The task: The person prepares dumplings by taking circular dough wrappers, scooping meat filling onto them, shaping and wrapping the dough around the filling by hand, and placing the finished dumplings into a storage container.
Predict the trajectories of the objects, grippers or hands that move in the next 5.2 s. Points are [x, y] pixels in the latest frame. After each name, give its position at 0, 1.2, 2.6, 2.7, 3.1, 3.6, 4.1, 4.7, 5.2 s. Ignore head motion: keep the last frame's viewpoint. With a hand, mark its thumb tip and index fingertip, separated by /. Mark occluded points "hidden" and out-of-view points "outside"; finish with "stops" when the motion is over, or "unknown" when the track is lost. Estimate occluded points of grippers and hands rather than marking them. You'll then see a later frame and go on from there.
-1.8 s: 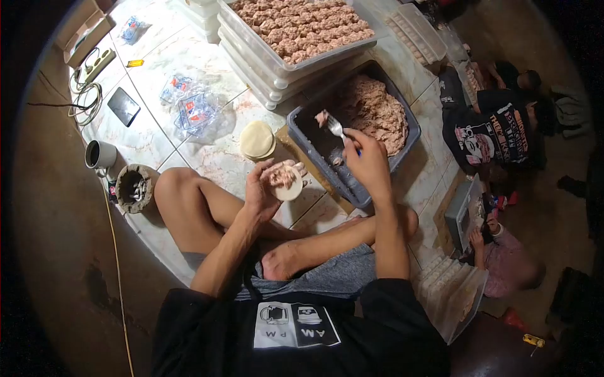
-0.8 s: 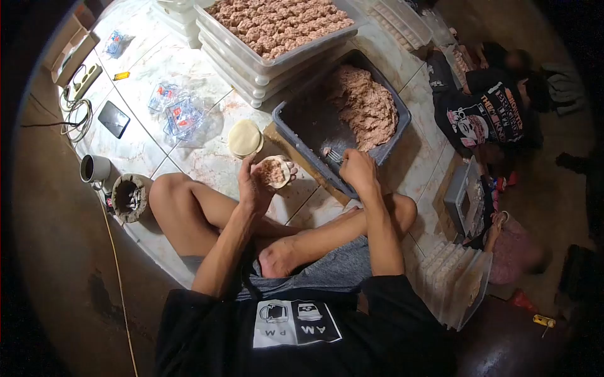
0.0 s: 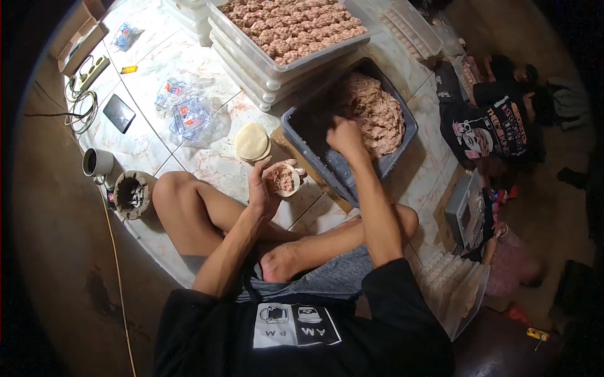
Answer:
metal fork with blue handle: hidden [303, 193] [316, 190] [324, 192] [318, 198] [307, 210] [308, 212] [331, 205] [310, 209]
meat dumpling in round wrapper: [282, 179] [280, 181] [284, 184] [277, 175] [271, 177] [286, 189] [291, 192] [282, 181] [294, 192]
left hand: [265, 159]/[294, 160] [250, 156]/[289, 164] [301, 196]/[291, 181] [302, 188]/[291, 173] [307, 194]/[290, 179] [310, 197]/[296, 186] [312, 205]/[298, 190] [307, 195]/[294, 187] [298, 198]/[293, 192]
right hand: [331, 126]/[331, 119] [307, 196]/[308, 191] [329, 198]/[323, 193] [333, 201]/[328, 197] [319, 208]/[318, 207] [310, 216]/[309, 213] [310, 215]/[311, 212] [329, 208]/[329, 207] [313, 211]/[319, 215]

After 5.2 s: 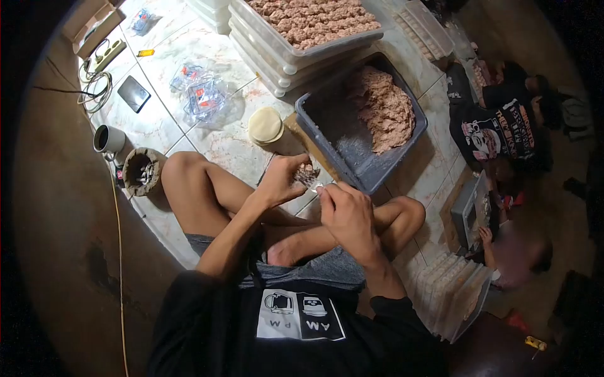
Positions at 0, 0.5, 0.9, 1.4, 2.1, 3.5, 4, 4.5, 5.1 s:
metal fork with blue handle: [320, 188] [379, 154] [414, 135] [329, 189] [383, 151] [365, 113] [365, 112] [336, 186] [339, 183]
meat dumpling in round wrapper: [305, 173] [303, 165] [294, 159] [306, 174] [277, 153] [297, 170] [283, 158] [301, 174] [301, 172]
left hand: [308, 179]/[303, 173] [316, 177]/[304, 170] [314, 174]/[306, 162] [309, 184]/[306, 173] [304, 160]/[293, 157] [318, 176]/[300, 177] [306, 164]/[294, 161] [307, 184]/[305, 176] [309, 179]/[302, 172]
right hand: [323, 190]/[329, 196] [381, 151]/[383, 142] [414, 132]/[415, 132] [332, 188]/[336, 186] [385, 153]/[387, 146] [368, 116]/[368, 109] [365, 115]/[368, 113] [339, 186]/[337, 178] [335, 184]/[333, 179]

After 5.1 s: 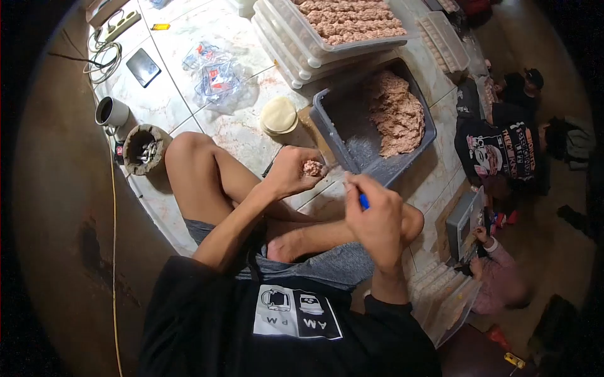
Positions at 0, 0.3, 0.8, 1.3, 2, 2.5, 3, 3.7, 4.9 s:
metal fork with blue handle: [350, 183] [389, 166] [357, 179] [362, 140] [358, 146] stops
meat dumpling in round wrapper: [312, 168] [311, 156] [314, 161] [270, 128] [266, 135] hidden hidden [305, 156] hidden
meat dumpling in round wrapper: hidden hidden hidden [295, 163] [332, 180] [428, 87] outside hidden hidden
left hand: [320, 176]/[313, 168] [330, 171]/[318, 162] [323, 164]/[317, 156] [301, 134]/[283, 138] [290, 140]/[279, 137] [279, 167]/[294, 149] [301, 169]/[296, 148] [256, 113]/[250, 129] [248, 105]/[248, 123]
right hand: [352, 185]/[350, 179] [393, 169]/[392, 162] [359, 184]/[356, 175] [370, 132]/[371, 122] [325, 181]/[323, 169] [412, 91]/[418, 68] outside [306, 156]/[308, 146] [305, 136]/[296, 121]

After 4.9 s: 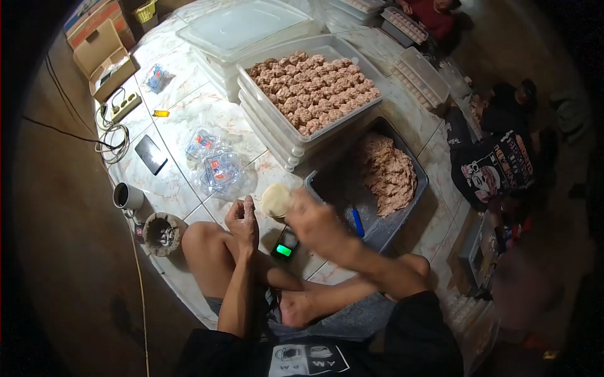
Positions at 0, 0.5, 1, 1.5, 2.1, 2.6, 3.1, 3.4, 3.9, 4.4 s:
metal fork with blue handle: [354, 213] [354, 213] [354, 213] hidden hidden [378, 224] [371, 253] [348, 253] [354, 248] hidden
round dough wrapper: hidden hidden hidden [281, 193] [348, 226] [336, 230] [328, 233] [325, 234] [326, 234] [311, 231]
left hand: [247, 197]/[251, 212] [247, 193]/[252, 208] [250, 197]/[252, 212] [286, 209]/[287, 201] [346, 211]/[353, 211] [329, 216]/[342, 211] [337, 228]/[337, 226] [303, 213]/[337, 225] [293, 215]/[332, 221] [288, 212]/[319, 216]
right hand: [299, 222]/[289, 210] [308, 33]/[319, 48] [293, 32]/[307, 31] [350, 214]/[355, 210] [379, 216]/[379, 215] [386, 231]/[386, 229] [378, 256]/[375, 249] [356, 263]/[353, 256] [364, 255]/[360, 248] [380, 213]/[380, 211]

